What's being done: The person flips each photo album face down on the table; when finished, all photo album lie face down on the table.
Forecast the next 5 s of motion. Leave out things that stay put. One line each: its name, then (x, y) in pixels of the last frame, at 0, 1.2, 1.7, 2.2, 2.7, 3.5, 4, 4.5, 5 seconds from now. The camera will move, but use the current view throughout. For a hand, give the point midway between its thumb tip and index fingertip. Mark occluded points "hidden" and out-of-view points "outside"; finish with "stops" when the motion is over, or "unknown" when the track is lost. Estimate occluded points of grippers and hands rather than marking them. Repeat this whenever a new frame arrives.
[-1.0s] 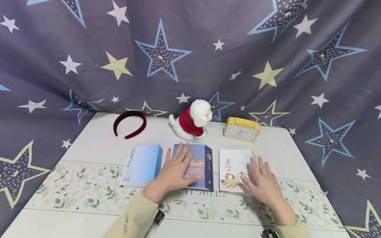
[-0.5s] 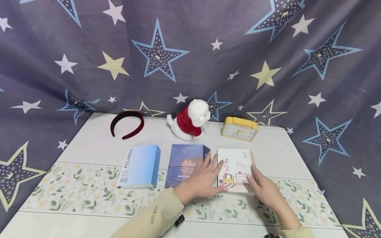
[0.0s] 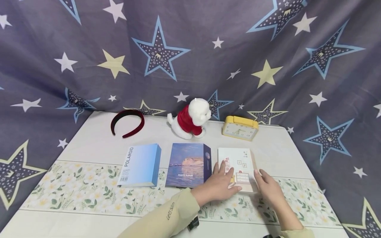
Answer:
white illustrated photo album: (236, 169) (239, 169) (241, 163) (235, 155) (224, 151) (234, 163) (237, 165) (238, 167) (238, 168)
left hand: (233, 176) (233, 175) (236, 167) (236, 163) (220, 156) (221, 162) (223, 167) (226, 172) (226, 173)
right hand: (254, 169) (261, 165) (253, 160) (246, 157) (230, 164) (240, 169) (239, 173) (241, 176) (242, 176)

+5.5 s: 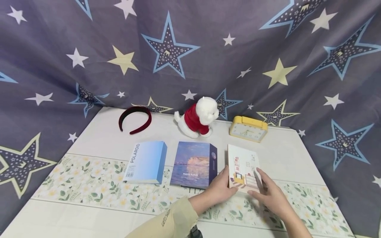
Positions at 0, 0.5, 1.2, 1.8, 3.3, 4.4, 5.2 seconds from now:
left hand: (229, 174) (227, 174) (209, 169) (199, 169) (191, 169) (189, 167) (193, 159)
right hand: (247, 177) (240, 173) (226, 166) (215, 165) (200, 167) (199, 165) (212, 159)

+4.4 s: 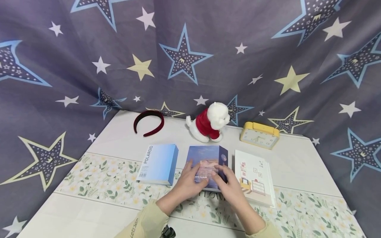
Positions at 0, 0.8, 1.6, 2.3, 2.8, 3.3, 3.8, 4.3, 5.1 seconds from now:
purple seascape photo album: (205, 168) (207, 164) (207, 155) (199, 153) (202, 158) (202, 161) (203, 162) stops
left hand: (200, 170) (204, 162) (205, 160) (196, 156) (189, 158) (187, 160) (187, 160) (189, 162) (186, 165)
right hand: (209, 168) (223, 163) (216, 159) (205, 164) (203, 170) (202, 173) (203, 175) (203, 177) (200, 176)

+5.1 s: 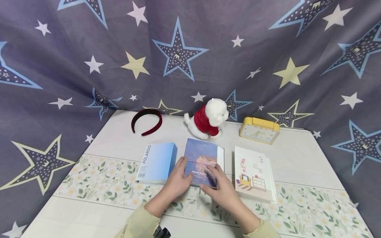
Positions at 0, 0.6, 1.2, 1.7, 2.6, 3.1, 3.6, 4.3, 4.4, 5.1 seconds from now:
light blue Polaroid photo album: (157, 162) (157, 162) (157, 162) (157, 162) (157, 162) (158, 162) (159, 161) (156, 155) (155, 154) (140, 152)
left hand: (186, 164) (174, 159) (155, 159) (155, 161) unknown
right hand: (200, 174) (190, 173) (173, 175) (162, 180) (160, 183) (158, 184) (158, 180) (159, 174) (159, 173) (157, 176)

